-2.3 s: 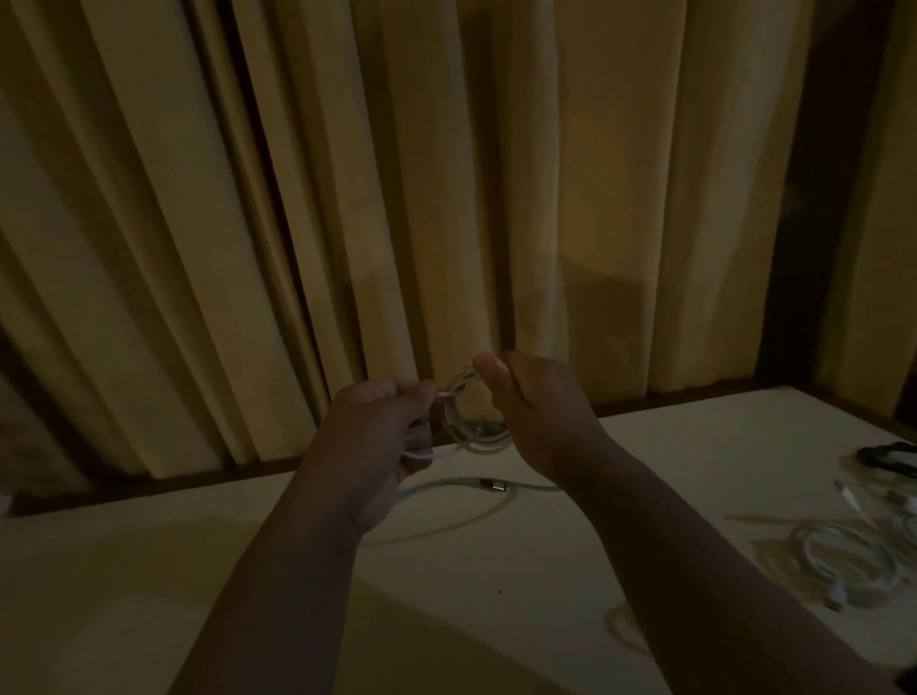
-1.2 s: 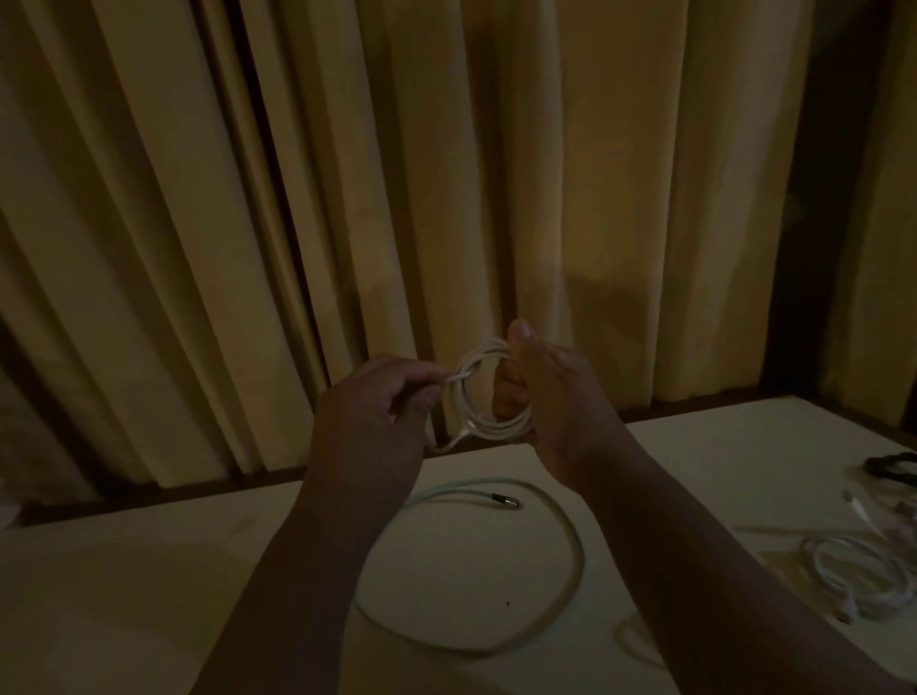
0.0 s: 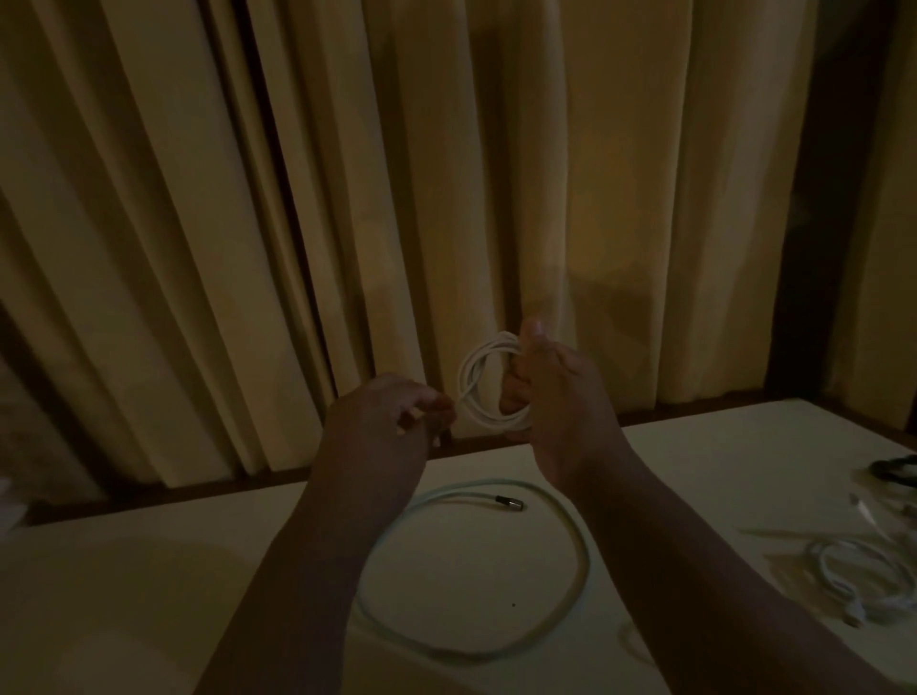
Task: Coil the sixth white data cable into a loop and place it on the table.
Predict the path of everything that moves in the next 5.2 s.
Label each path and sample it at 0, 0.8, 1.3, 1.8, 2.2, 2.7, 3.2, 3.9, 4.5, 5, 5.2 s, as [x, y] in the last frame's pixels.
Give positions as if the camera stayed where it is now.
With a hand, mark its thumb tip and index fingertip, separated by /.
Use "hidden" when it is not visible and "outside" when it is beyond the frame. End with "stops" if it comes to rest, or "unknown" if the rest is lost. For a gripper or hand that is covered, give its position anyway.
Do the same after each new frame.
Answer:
white data cable: [494, 383] [486, 381] [476, 402] [498, 386] [467, 375] [474, 363] [458, 359] [448, 374] [439, 382] [462, 383] [488, 397]
left hand: [449, 411]/[454, 405] [474, 386]/[465, 383] [455, 391]/[485, 381] [513, 421]/[492, 371] [443, 389]/[450, 362] [434, 404]/[430, 379] [430, 383]/[437, 376] [433, 390]/[438, 380] [451, 388]/[463, 408] [460, 412]/[465, 406] [480, 414]/[481, 396]
right hand: [529, 320]/[514, 373] [534, 331]/[481, 371] [511, 353]/[482, 399] [540, 328]/[505, 378] [506, 354]/[493, 392] [513, 360]/[492, 386] [487, 369]/[470, 389] [484, 378]/[461, 401] [465, 390]/[451, 404] [468, 396]/[476, 400] [473, 383]/[477, 354]

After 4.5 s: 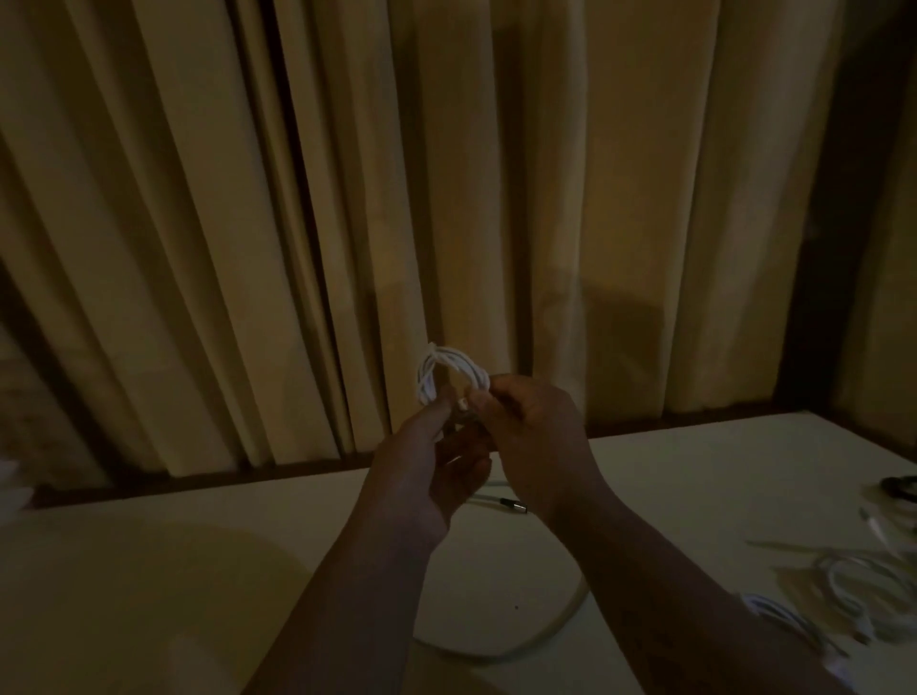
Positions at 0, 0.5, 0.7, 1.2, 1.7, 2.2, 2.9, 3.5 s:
white data cable: [451, 381] [475, 383] [501, 398] [523, 405] [552, 392] [542, 395] [542, 394] [531, 382]
left hand: [464, 388]/[474, 408] [472, 412]/[477, 406] [492, 415]/[494, 397] [487, 422]/[470, 407] [488, 419]/[469, 414] [506, 424]/[513, 419] [505, 417]/[512, 428] [484, 389]/[482, 413]
right hand: [477, 391]/[463, 404] [480, 396]/[488, 401] [486, 383]/[490, 355] [510, 373]/[486, 356] [543, 366]/[524, 353] [539, 353]/[509, 354] [539, 353]/[515, 355] [532, 344]/[508, 374]

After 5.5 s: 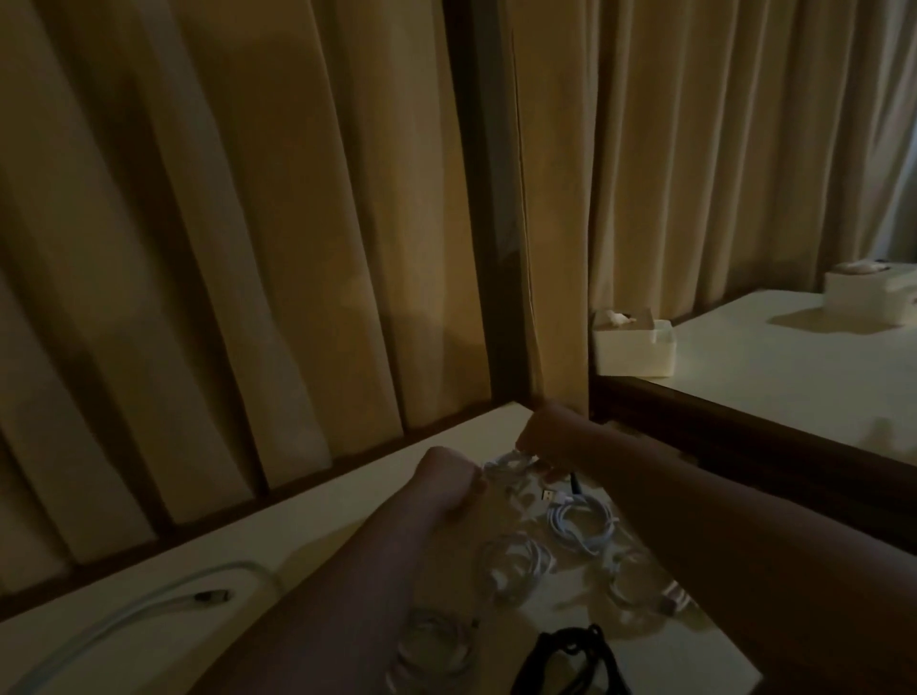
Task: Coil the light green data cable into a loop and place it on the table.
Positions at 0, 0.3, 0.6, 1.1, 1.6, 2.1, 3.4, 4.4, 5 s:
light green data cable: [136, 609] [136, 609] [136, 609] [185, 640] [168, 625] [175, 509] [178, 579] [246, 546] [217, 560]
left hand: [473, 478]/[476, 478] [444, 486]/[463, 487] [328, 562]/[355, 560] outside outside outside outside [36, 592]/[46, 637] outside
right hand: [529, 448]/[527, 446] [541, 461]/[541, 453] [428, 459]/[437, 478] outside [185, 641]/[150, 668] outside outside [96, 493]/[82, 515] [32, 485]/[56, 583]

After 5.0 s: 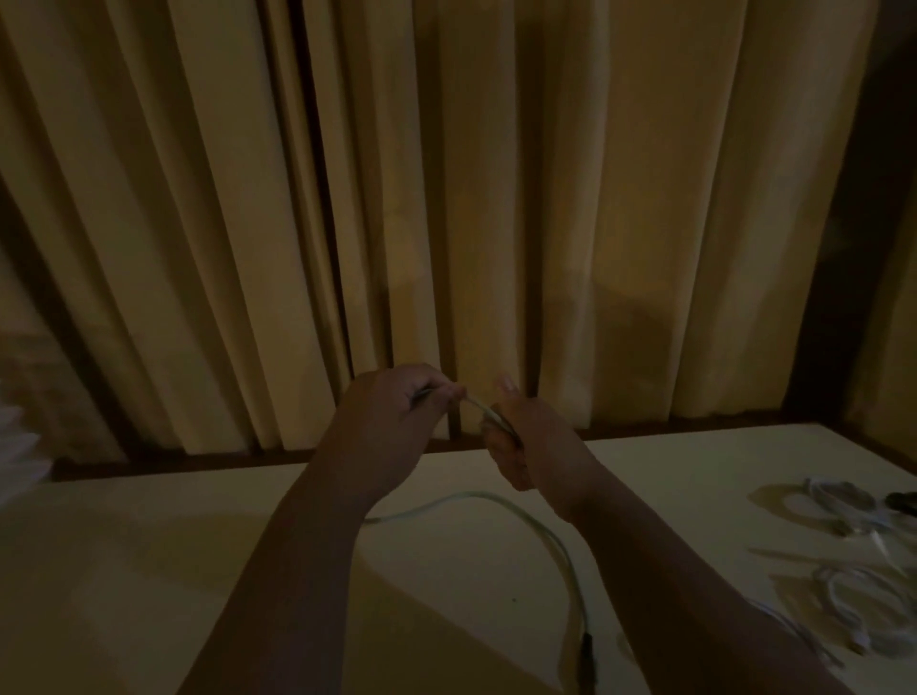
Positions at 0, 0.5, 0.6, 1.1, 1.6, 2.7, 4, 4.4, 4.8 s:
light green data cable: [484, 473] [523, 388] [523, 387] [565, 389] [486, 642] [548, 382] [519, 373] [558, 404] [538, 448]
left hand: [459, 380]/[462, 400] [502, 393]/[498, 436] [507, 399]/[502, 439] [540, 428]/[519, 473] [503, 432]/[500, 457] [517, 423]/[505, 461] [494, 393]/[509, 426] [516, 435]/[503, 465] [533, 429]/[506, 436]
right hand: [496, 367]/[505, 445] [615, 329]/[589, 380] [626, 333]/[583, 369] [670, 315]/[590, 336] [517, 362]/[499, 409] [649, 316]/[568, 340] [628, 296]/[571, 352] [571, 327]/[533, 378] [513, 366]/[532, 445]

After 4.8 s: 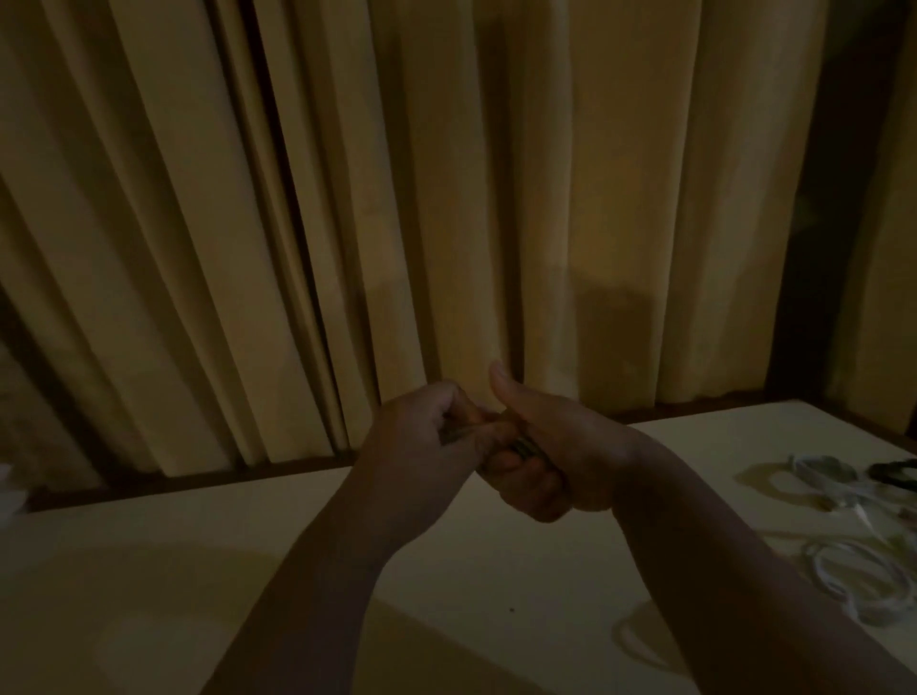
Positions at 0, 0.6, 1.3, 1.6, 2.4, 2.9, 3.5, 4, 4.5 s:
light green data cable: [519, 446] [524, 456] [474, 410] [483, 399] [478, 413] [470, 438] [463, 411] [475, 412] [454, 386]
left hand: [512, 427]/[485, 435] [503, 398]/[499, 422] [447, 407]/[460, 384] [464, 389]/[457, 362] [471, 409]/[470, 364] [454, 434]/[459, 418] [422, 407]/[448, 395] [429, 399]/[444, 374] [410, 377]/[431, 374]
right hand: [489, 364]/[512, 443] [499, 362]/[520, 426] [471, 365]/[453, 395] [488, 350]/[481, 379] [480, 377]/[479, 393] [470, 428]/[466, 418] [471, 373]/[468, 398] [487, 392]/[492, 424] [473, 378]/[462, 402]

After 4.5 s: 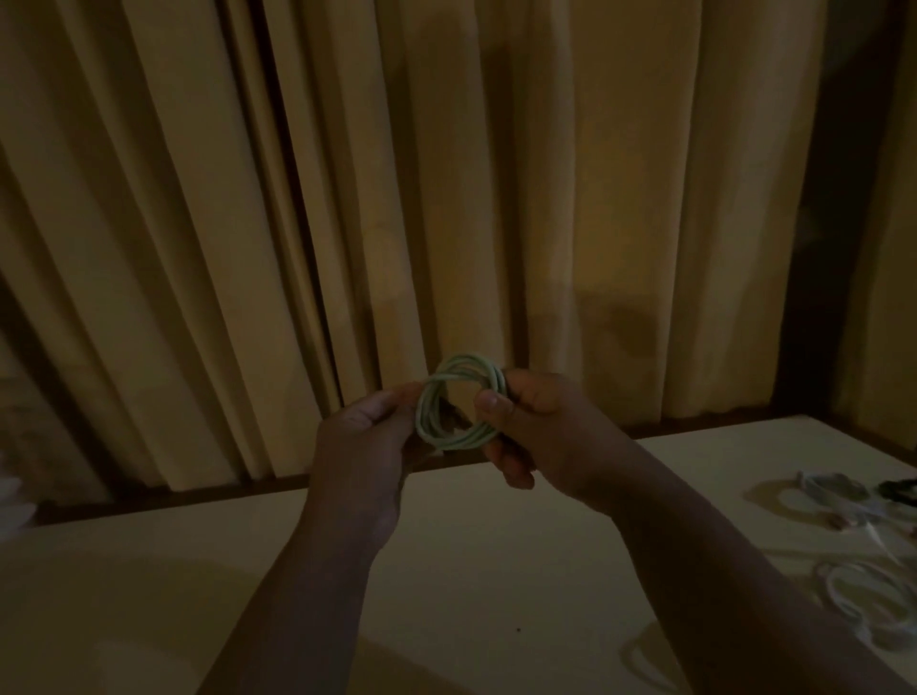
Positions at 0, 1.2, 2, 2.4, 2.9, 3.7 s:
light green data cable: [461, 403] [463, 403] [496, 451] [505, 458] [529, 453] [513, 452]
left hand: [418, 393]/[439, 391] [451, 405]/[451, 390] [454, 418]/[462, 412] [463, 427]/[467, 437] [480, 418]/[472, 423] [477, 431]/[470, 432]
right hand: [480, 394]/[470, 419] [481, 395]/[475, 406] [484, 399]/[448, 407] [485, 402]/[442, 428] [503, 406]/[485, 416] [497, 397]/[494, 413]

